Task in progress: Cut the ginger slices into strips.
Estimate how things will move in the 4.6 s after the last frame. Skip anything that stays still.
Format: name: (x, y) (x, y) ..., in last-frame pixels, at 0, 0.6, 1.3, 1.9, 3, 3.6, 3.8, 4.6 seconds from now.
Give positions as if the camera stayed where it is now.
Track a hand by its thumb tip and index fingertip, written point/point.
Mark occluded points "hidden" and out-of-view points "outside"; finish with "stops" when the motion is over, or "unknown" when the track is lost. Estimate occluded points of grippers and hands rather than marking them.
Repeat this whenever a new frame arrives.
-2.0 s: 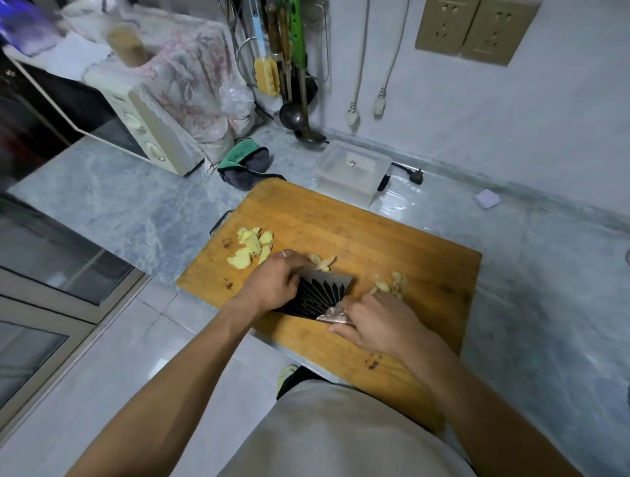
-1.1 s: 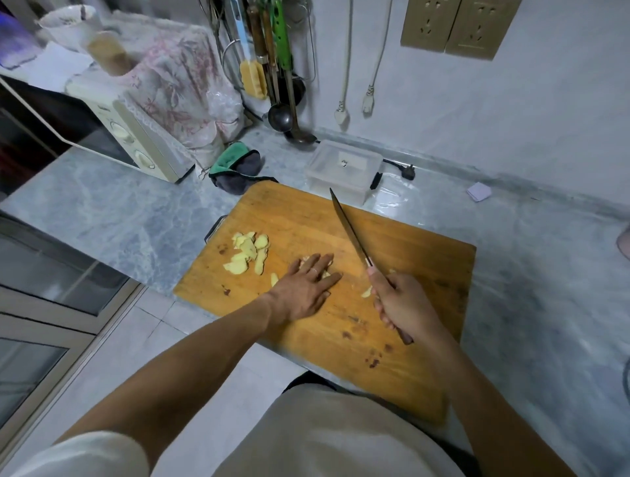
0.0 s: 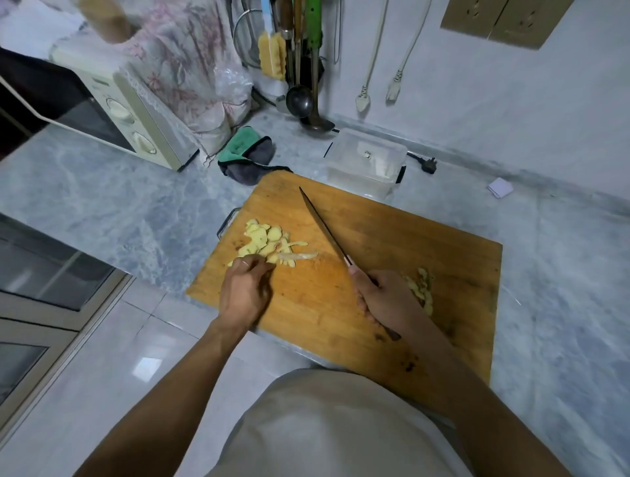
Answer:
cleaver with black patterned blade: (333, 239) (346, 236) (371, 243) (369, 244) (349, 244) (353, 248) (361, 248) (350, 254)
long ginger slice: (300, 257) (300, 257) (300, 257) (333, 262) (337, 263) (337, 263) (337, 263) (333, 257)
left hand: (262, 278)/(269, 267) (279, 240)/(286, 243) (304, 260)/(313, 249) (332, 260)/(333, 258) (270, 261)/(264, 262) (279, 287)/(279, 280) (278, 276)/(273, 270) (329, 275)/(332, 277)
right hand: (349, 263)/(356, 299) (363, 262)/(367, 295) (387, 273)/(384, 304) (382, 271)/(379, 301) (367, 272)/(367, 302) (369, 276)/(368, 306) (376, 276)/(372, 306) (370, 280)/(369, 311)

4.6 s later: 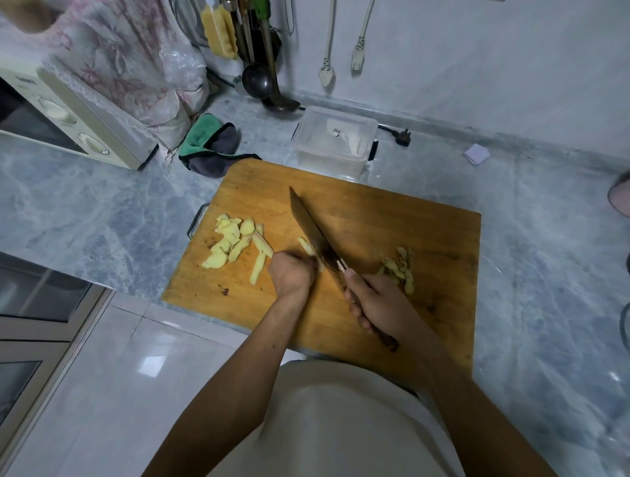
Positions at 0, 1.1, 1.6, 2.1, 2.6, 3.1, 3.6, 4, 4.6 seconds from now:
cleaver with black patterned blade: (323, 244) (330, 252) (324, 250) (319, 256) (310, 252) (315, 255) (312, 251) stops
left hand: (307, 265)/(311, 267) (308, 276)/(314, 263) stops
right hand: (345, 269)/(347, 300) (356, 266)/(362, 298) (351, 269)/(360, 302) (344, 276)/(355, 311) (333, 277)/(341, 308) (338, 277)/(348, 313) (333, 275)/(342, 311) (336, 274)/(345, 311) (342, 269)/(353, 313)

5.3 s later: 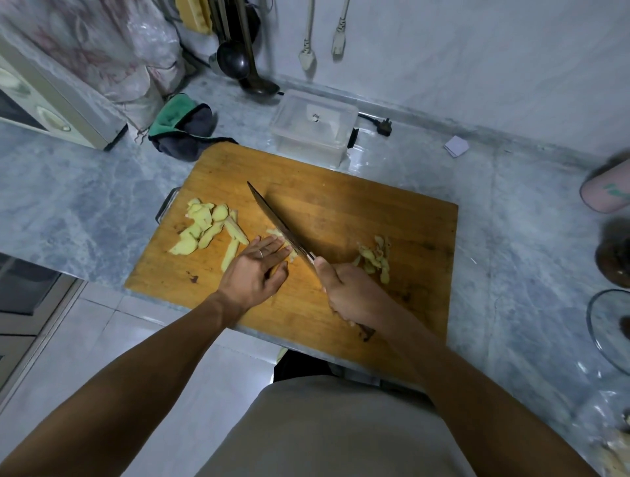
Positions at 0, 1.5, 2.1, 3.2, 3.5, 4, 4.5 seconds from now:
right hand: (317, 253)/(326, 298) (318, 255)/(324, 298) (327, 253)/(333, 295) (317, 259)/(327, 297) (313, 263)/(326, 298) stops

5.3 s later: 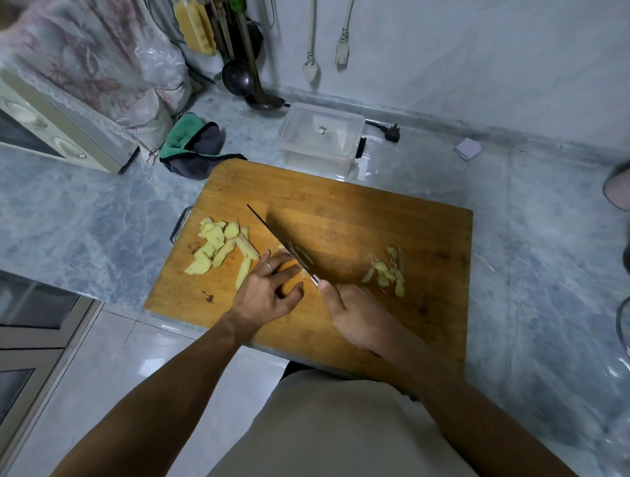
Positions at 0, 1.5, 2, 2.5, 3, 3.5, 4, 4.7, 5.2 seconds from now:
cleaver with black patterned blade: (292, 254) (297, 253) (305, 242) (293, 238) (281, 243) (280, 242) (276, 244) (274, 243) (280, 242)
left hand: (298, 283)/(296, 266) (303, 279)/(291, 264) (305, 281)/(299, 272) (281, 262)/(284, 254) (282, 272)/(281, 257) stops
right hand: (320, 278)/(332, 313) (326, 275)/(331, 314) (334, 264)/(338, 304) (324, 263)/(332, 302) (309, 265)/(320, 302) (308, 265)/(322, 302) (303, 269)/(315, 300) (300, 269)/(312, 299) (308, 268)/(319, 303)

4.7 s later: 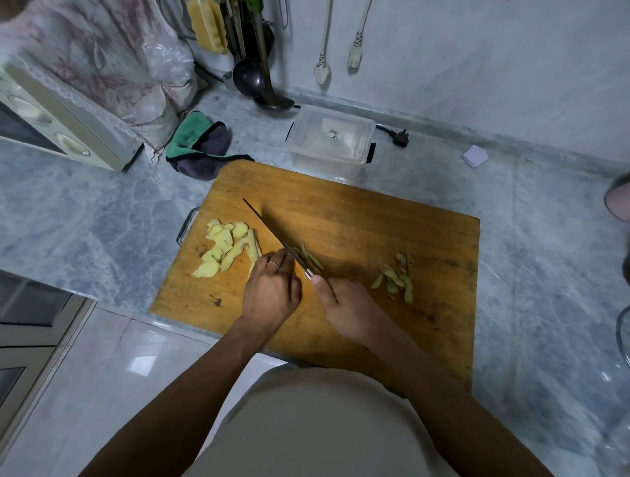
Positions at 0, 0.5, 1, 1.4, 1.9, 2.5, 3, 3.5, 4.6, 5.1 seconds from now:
cleaver with black patterned blade: (287, 250) (295, 248) (323, 272) (317, 296) (323, 250) (355, 228) (327, 207) (326, 216) (312, 241) (328, 256)
bunch of thin ginger strips: (308, 258) (308, 258) (308, 258) (308, 258) (308, 258) (319, 274) (265, 195) (254, 190) stops
long pale ginger slice: (252, 245) (252, 245) (252, 245) (252, 245) (252, 245) (252, 245) (252, 245) hidden (255, 238) (308, 269)
left hand: (294, 276)/(290, 260) (292, 279)/(291, 261) (284, 251)/(294, 242) (289, 255)/(308, 247) (251, 253)/(261, 241) (308, 272)/(318, 264) (261, 202)/(268, 194) (286, 254)/(298, 254) (246, 248)/(250, 245) (303, 274)/(304, 278)
right hand: (314, 276)/(326, 307) (322, 276)/(334, 311) (338, 298)/(359, 301) (326, 323)/(353, 324) (359, 271)/(357, 310) (382, 248)/(374, 288) (356, 222)/(354, 264) (354, 233)/(354, 272) (341, 263)/(349, 298) (358, 278)/(367, 311)

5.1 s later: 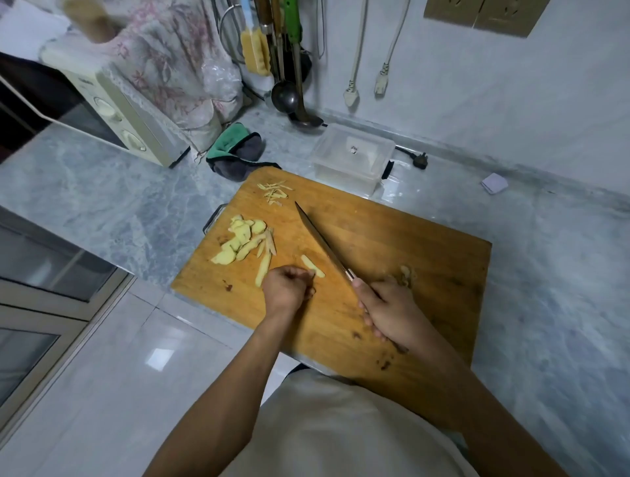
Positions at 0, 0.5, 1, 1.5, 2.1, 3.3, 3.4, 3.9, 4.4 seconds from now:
cleaver with black patterned blade: (330, 253) (329, 253) (335, 252) (343, 250) stops
narrow yellow ginger slice: (263, 269) (267, 264) (274, 283) stops
short ginger slice with peel: hidden hidden hidden hidden (271, 242) hidden hidden hidden (306, 267)
left hand: (309, 272)/(309, 276) (263, 271)/(262, 276) (252, 258)/(262, 251) (278, 261)/(279, 256) (302, 276)/(313, 260) (264, 250)/(260, 258) (263, 249)/(261, 258) (255, 246)/(246, 256) (311, 278)/(312, 279)
right hand: (355, 277)/(360, 309) (352, 276)/(357, 308) (358, 271)/(360, 303) (365, 267)/(363, 300) (364, 267)/(364, 301) (360, 269)/(360, 302) stops

